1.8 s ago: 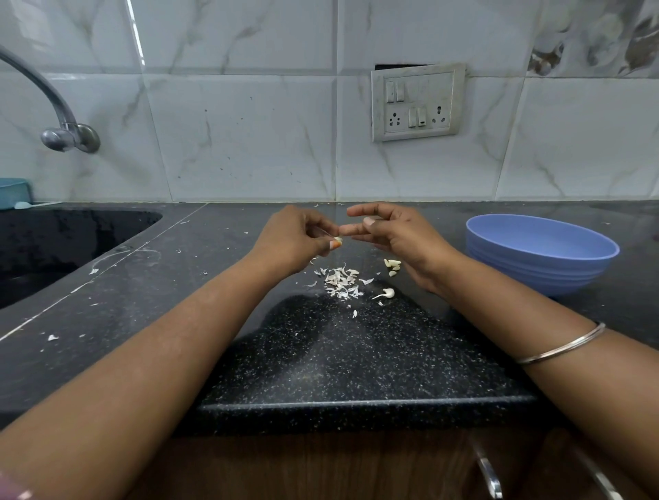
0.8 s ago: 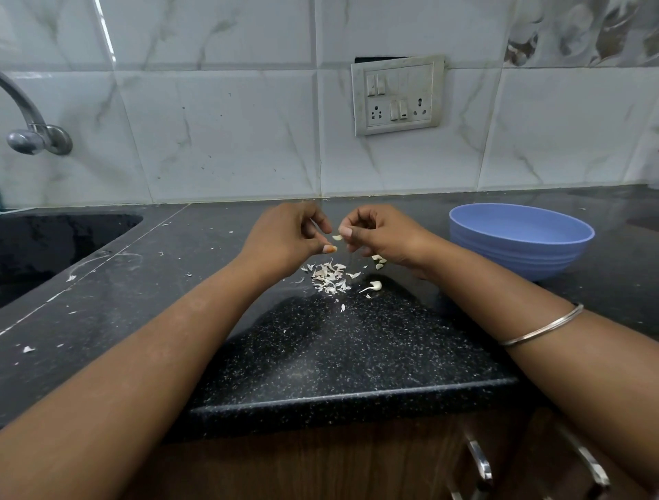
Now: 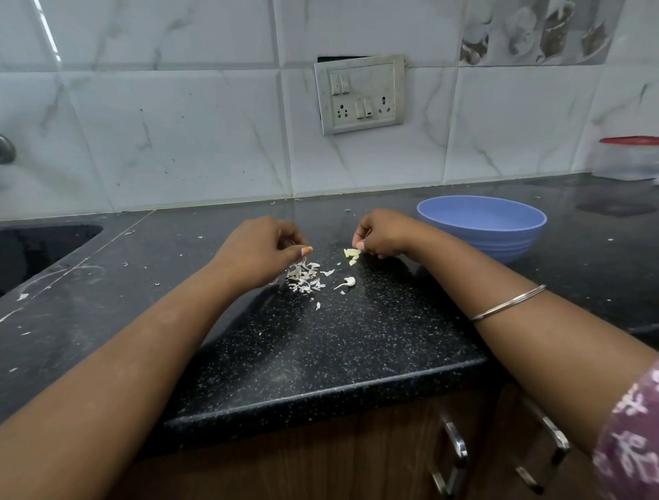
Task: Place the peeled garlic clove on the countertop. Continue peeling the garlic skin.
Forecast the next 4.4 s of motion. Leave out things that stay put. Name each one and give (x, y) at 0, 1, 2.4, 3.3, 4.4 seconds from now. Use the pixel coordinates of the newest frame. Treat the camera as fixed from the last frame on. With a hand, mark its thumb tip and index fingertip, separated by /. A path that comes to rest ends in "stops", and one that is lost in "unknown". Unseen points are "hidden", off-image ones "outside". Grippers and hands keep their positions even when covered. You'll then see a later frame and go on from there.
plump garlic clove: (350, 280) (350, 280) (308, 241) stops
left hand: (310, 246)/(306, 250) (311, 250)/(311, 238) (309, 247)/(309, 237) (307, 247)/(300, 239) (310, 248)/(301, 243)
right hand: (363, 243)/(355, 251) (341, 265)/(325, 264) (307, 239)/(311, 236) (309, 239)/(304, 231) (307, 246)/(306, 234)

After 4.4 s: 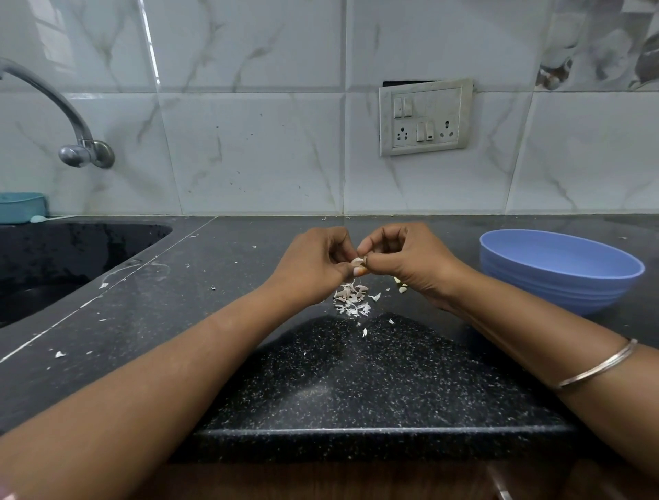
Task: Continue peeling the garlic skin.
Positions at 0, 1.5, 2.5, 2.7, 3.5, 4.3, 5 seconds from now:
plump garlic clove: (358, 262) (331, 230) (353, 251) (353, 251) (357, 256) (349, 251) (337, 238)
left hand: (361, 271)/(353, 265) (333, 237)/(338, 227) (356, 262)/(352, 254) (357, 261)/(352, 254) (362, 264)/(352, 259) (347, 254)/(344, 246) (339, 249)/(345, 235)
right hand: (358, 268)/(359, 257) (358, 251)/(355, 249) (358, 248)/(366, 230) (359, 249)/(369, 229) (362, 257)/(371, 233) (359, 253)/(365, 236) (359, 252)/(353, 249)

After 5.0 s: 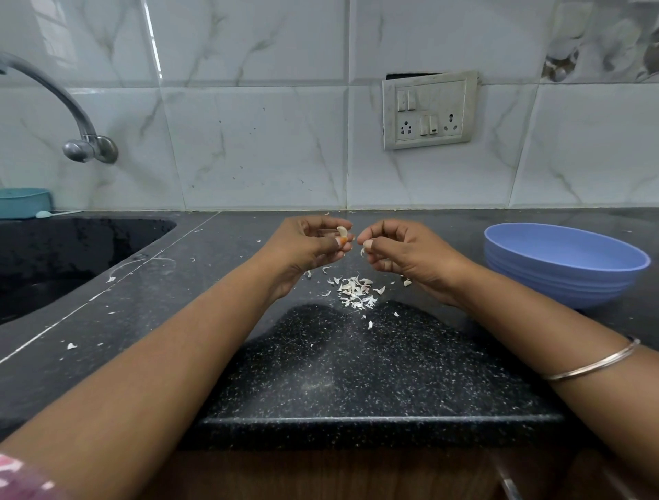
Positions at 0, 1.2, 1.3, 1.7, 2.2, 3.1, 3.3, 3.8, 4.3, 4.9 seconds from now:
plump garlic clove: (342, 232) (356, 235) (359, 237) (363, 249) (364, 242) (368, 235) (367, 234) (363, 239) (368, 246) (368, 239)
left hand: (344, 243)/(350, 229) (354, 248)/(358, 237) (358, 249)/(361, 240) (369, 255)/(363, 250) (362, 244)/(356, 246) (364, 242)/(367, 249) (363, 238)/(369, 250) (358, 231)/(352, 253) (365, 243)/(358, 247) (361, 238)/(363, 239)
right hand: (364, 245)/(358, 242) (364, 248)/(368, 236) (362, 247)/(365, 233) (363, 245)/(364, 242) (364, 241)/(364, 238) (373, 237)/(371, 231) (375, 233)/(371, 225) (367, 240)/(366, 236) (369, 244)/(368, 249) (367, 247)/(370, 236)

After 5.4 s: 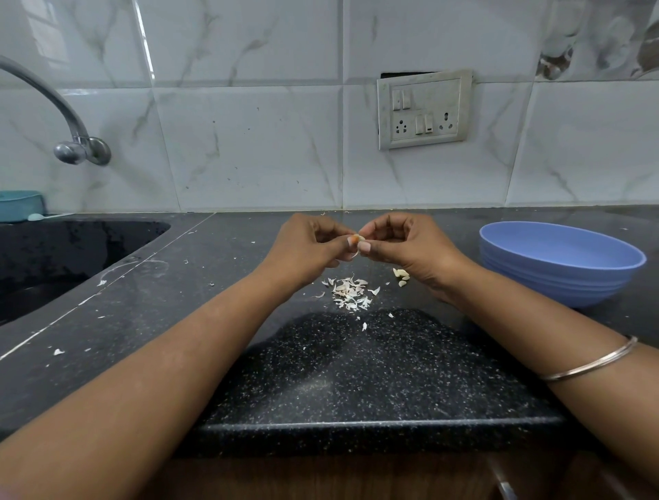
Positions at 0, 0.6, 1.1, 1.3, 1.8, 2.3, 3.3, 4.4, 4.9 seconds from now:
left hand: (355, 238)/(358, 238) (358, 241)/(356, 244) (348, 239)/(351, 238) (345, 236)/(349, 238) (340, 231)/(345, 236) (360, 231)/(354, 239) (348, 242)/(346, 237) (342, 250)/(340, 259) (357, 253)/(353, 250)

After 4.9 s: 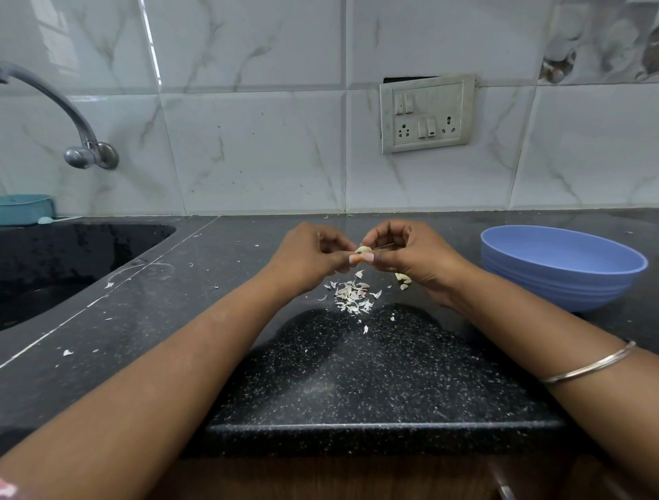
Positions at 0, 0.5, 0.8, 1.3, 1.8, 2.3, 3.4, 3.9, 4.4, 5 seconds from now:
plump garlic clove: (364, 249) (365, 248) (362, 249) (361, 248) (379, 230) (368, 239) (356, 240) (359, 243) (360, 244) (353, 249)
left hand: (359, 257)/(355, 254) (354, 252)/(358, 253) (354, 251)/(358, 252) (354, 249)/(358, 250) (350, 247)/(354, 257) (366, 259)/(345, 263) (356, 247)/(352, 248) (356, 252)/(354, 253) (354, 250)/(353, 249) (327, 236)/(329, 237)
right hand: (361, 259)/(365, 247) (362, 258)/(368, 246) (363, 258)/(363, 244) (364, 252)/(363, 244) (381, 229)/(380, 223) (370, 238)/(367, 233) (360, 245)/(364, 238) (362, 242)/(360, 235) (362, 243)/(364, 225) (357, 250)/(356, 241)

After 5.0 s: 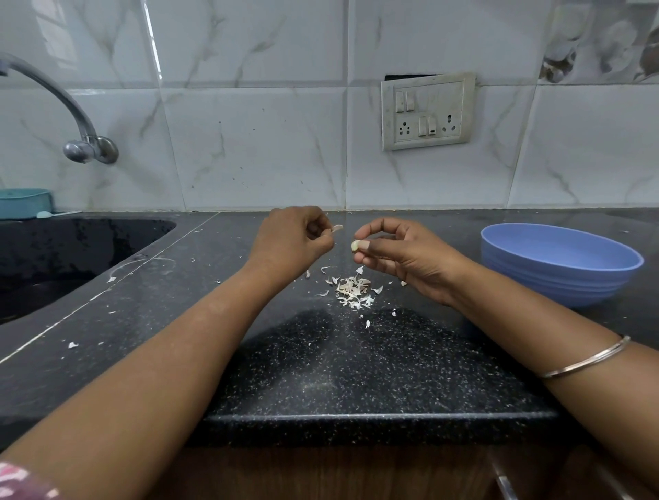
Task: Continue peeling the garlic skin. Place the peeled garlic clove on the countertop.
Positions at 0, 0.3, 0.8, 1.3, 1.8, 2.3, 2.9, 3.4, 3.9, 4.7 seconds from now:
plump garlic clove: (355, 245) (361, 240) (359, 244) (359, 243) (345, 235) (346, 233) (358, 239) (355, 245) (358, 250) (358, 239)
left hand: (330, 233)/(331, 233) (345, 252)/(340, 260) (356, 248)/(355, 245) (354, 246)/(353, 245) (347, 238)/(339, 241) (347, 244)/(351, 231) (359, 247)/(358, 240) (354, 253)/(346, 241) (363, 264)/(357, 244) (352, 241)/(353, 236)
right hand: (359, 246)/(359, 237) (365, 245)/(366, 235) (366, 251)/(363, 239) (367, 252)/(371, 242) (370, 246)/(368, 238) (366, 261)/(358, 238) (363, 230)/(356, 231) (357, 246)/(352, 248) (360, 254)/(360, 249) (361, 249)/(364, 242)

